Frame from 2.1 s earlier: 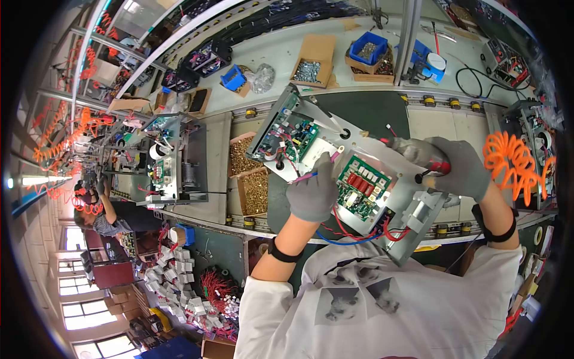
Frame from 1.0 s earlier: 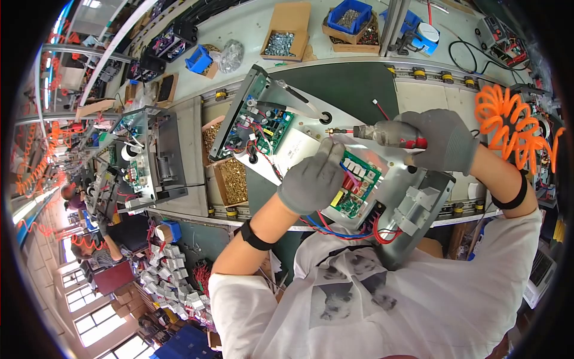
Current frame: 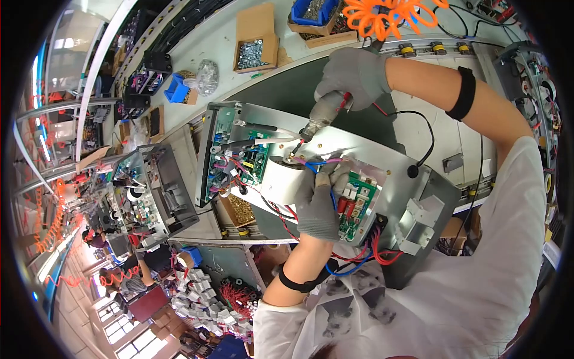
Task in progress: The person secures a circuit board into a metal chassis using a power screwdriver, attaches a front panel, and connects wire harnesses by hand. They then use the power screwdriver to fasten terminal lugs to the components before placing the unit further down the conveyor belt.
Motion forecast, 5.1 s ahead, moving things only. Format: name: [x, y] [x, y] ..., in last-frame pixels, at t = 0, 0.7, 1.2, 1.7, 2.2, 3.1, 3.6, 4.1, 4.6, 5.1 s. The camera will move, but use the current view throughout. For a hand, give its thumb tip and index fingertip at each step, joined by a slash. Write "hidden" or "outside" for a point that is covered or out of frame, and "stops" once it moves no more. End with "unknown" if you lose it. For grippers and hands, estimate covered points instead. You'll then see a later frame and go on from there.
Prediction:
red and silver power screwdriver: [328, 108] [311, 102] [321, 96] [341, 63] [404, 114] [229, 321] [273, 340] [271, 332] [272, 326] [272, 322]
blue wire with pink lead: [313, 165] [312, 164] [309, 171] [316, 184] stops
left hand: [324, 171]/[330, 158] [328, 166]/[334, 154] [322, 184]/[324, 169] [301, 236]/[294, 221] [287, 262]/[277, 248] [251, 303]/[263, 298] [249, 210]/[245, 199] [240, 207]/[240, 205] [244, 211]/[245, 206] [246, 205]/[247, 206]
right hand: [353, 100]/[327, 95] [324, 93]/[301, 95] [341, 86]/[310, 84] [356, 51]/[334, 52] [456, 116]/[418, 86] [223, 325]/[234, 316] [258, 330]/[276, 327] [252, 318]/[261, 315] [250, 312]/[260, 308] [250, 308]/[259, 304]

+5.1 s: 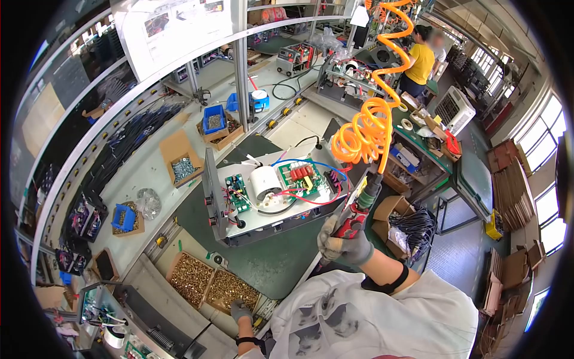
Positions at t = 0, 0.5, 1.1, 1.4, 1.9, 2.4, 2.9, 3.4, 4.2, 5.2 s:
red and silver power screwdriver: [350, 224] [356, 219] [346, 210] [342, 209] [344, 202] [357, 185] [355, 167] [352, 157] [343, 143] [318, 143]
left hand: [239, 302]/[241, 303] [215, 296]/[221, 293] [288, 241]/[292, 238] [290, 237]/[298, 237] [295, 227]/[301, 232] [298, 212]/[307, 216] [299, 198]/[308, 200] [298, 191]/[309, 191] [290, 180]/[289, 174] [287, 182]/[285, 178]
right hand: [329, 245]/[329, 233] [333, 237]/[333, 230] [370, 188]/[356, 186] [361, 190]/[352, 187] [365, 182]/[356, 179] [378, 169]/[371, 170] [377, 152]/[368, 151] [371, 139]/[363, 139] [353, 138]/[350, 134] [302, 143]/[303, 139]

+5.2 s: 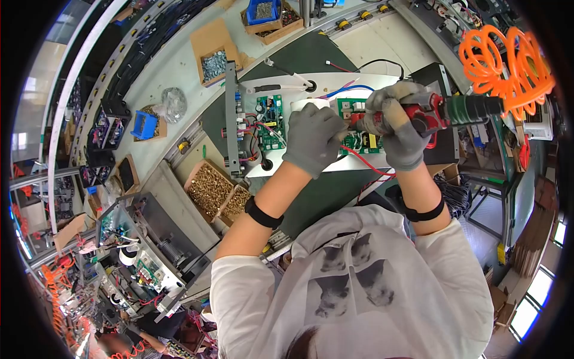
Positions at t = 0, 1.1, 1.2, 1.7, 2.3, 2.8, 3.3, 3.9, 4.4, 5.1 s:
red and silver power screwdriver: [413, 118] [392, 99] [392, 99] [392, 102] [444, 153] [441, 166] [440, 153] [425, 134] [416, 118] [392, 105]
blue wire with pink lead: [344, 89] [344, 89] [344, 89] [344, 89] [344, 89] [344, 89] [344, 89] [343, 111] [343, 113] [345, 108]
left hand: [342, 133]/[341, 128] [338, 128]/[337, 122] [338, 128]/[337, 122] [337, 129]/[336, 124] [335, 152]/[324, 130] [336, 152]/[338, 130] [344, 123]/[339, 96] [344, 122]/[341, 111] [340, 123]/[342, 113] [334, 117]/[341, 106]
right hand: [388, 103]/[392, 97] [353, 100]/[361, 85] [353, 99]/[363, 86] [352, 103]/[361, 90] [467, 145]/[477, 120] [461, 162]/[467, 132] [465, 148]/[465, 121] [435, 121]/[438, 100] [413, 100]/[420, 85] [358, 95]/[367, 80]

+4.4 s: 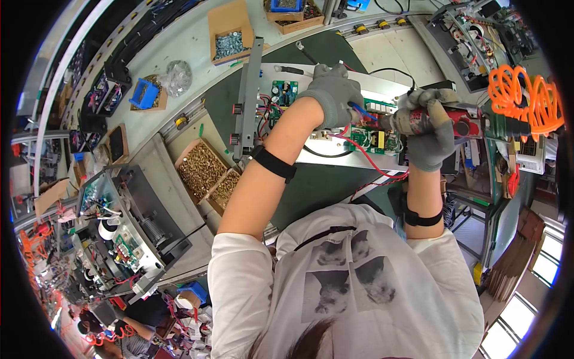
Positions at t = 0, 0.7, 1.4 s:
red and silver power screwdriver: [432, 122] [413, 106] [407, 92]
right hand: [432, 106]/[440, 94] [384, 92]/[394, 80] [381, 85]/[389, 79]

